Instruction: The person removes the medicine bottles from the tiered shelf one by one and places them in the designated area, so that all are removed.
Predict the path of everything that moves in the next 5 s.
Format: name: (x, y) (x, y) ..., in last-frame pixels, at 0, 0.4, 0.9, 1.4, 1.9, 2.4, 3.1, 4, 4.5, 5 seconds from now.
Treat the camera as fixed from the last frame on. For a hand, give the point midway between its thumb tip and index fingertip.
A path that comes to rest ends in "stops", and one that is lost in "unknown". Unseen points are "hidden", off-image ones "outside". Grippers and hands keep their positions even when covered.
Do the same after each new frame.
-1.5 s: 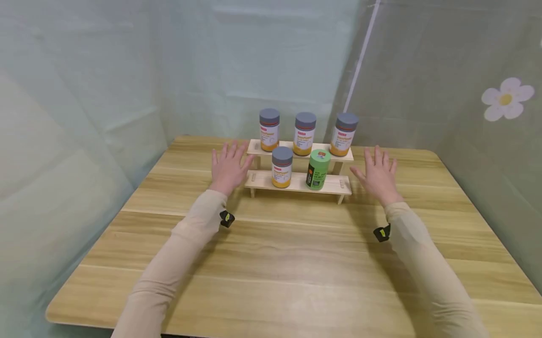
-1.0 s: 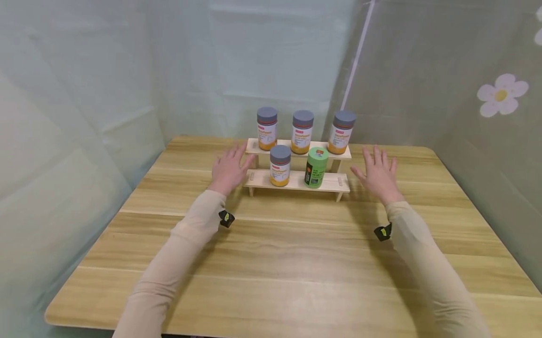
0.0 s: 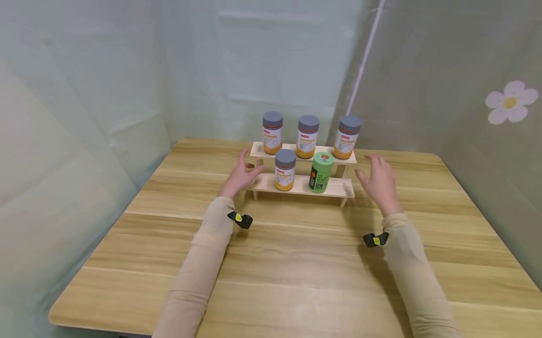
gray-capped medicine bottle with white and orange label: (346, 137) (346, 137) (346, 137) (346, 137) (346, 137) (346, 137) (344, 138) (353, 138) (367, 136) (377, 139)
left hand: (245, 156) (248, 165) (250, 172) (251, 172) unknown
right hand: (353, 162) (349, 159) (347, 157) (346, 153) (346, 147) (341, 141) (337, 141) (346, 140) (361, 137) (370, 140)

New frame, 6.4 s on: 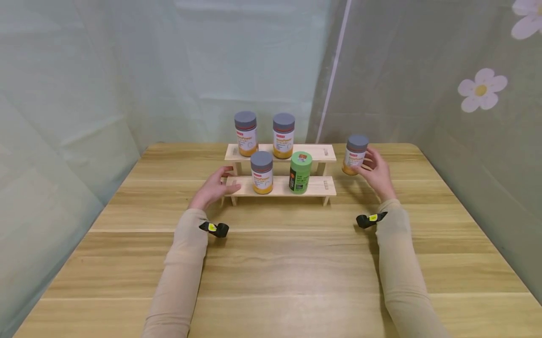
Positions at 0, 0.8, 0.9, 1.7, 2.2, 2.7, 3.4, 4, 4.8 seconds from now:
gray-capped medicine bottle with white and orange label: (355, 155) (351, 164) (350, 164) (350, 166) stops
right hand: (349, 156) (345, 164) (345, 165) (345, 166) (346, 168) (352, 156) (352, 140) (323, 142) (311, 142)

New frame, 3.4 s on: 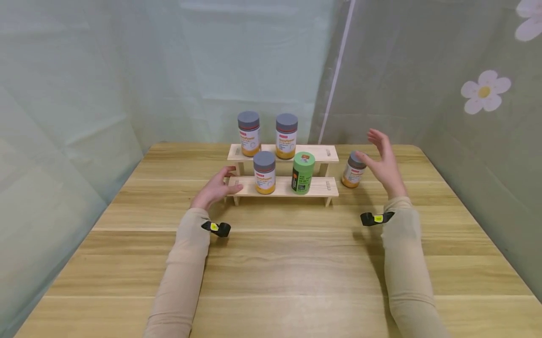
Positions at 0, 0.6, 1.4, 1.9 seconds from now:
right hand: (355, 141) (326, 142) (314, 143) (302, 144)

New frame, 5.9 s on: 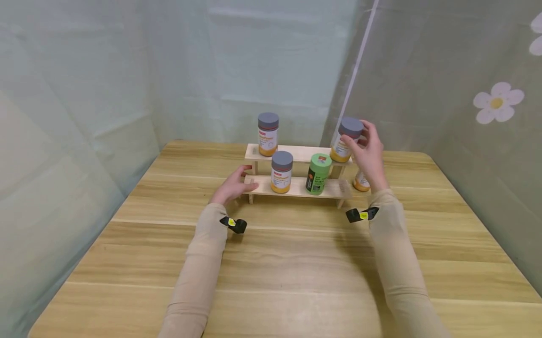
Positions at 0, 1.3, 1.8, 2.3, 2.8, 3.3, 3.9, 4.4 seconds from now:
gray-capped medicine bottle with white and orange label: (346, 140) (380, 146) (397, 145) (408, 148) (406, 153) (401, 159) (399, 165) (396, 171)
right hand: (341, 127) (378, 134) (395, 134) (406, 137) (404, 142) (401, 148) (396, 155) (392, 161)

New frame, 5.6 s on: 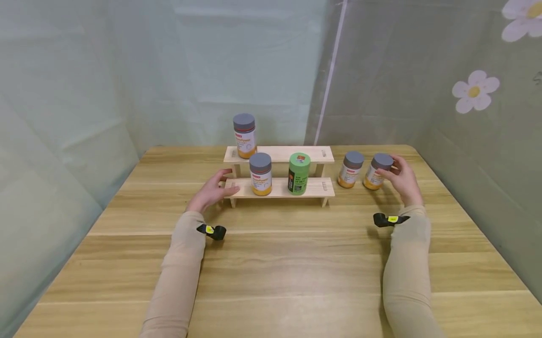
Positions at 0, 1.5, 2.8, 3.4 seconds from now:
right hand: (376, 161) (371, 143) (337, 140) (311, 142)

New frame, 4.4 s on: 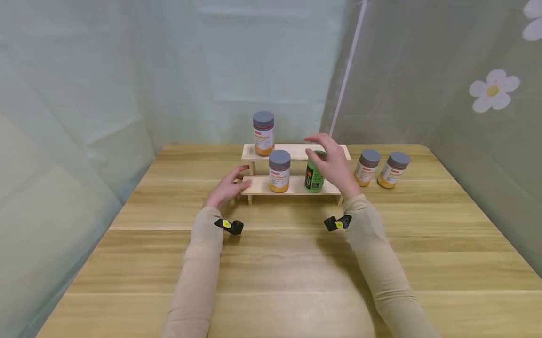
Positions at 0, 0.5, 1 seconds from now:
right hand: (297, 144) (283, 140) (271, 132)

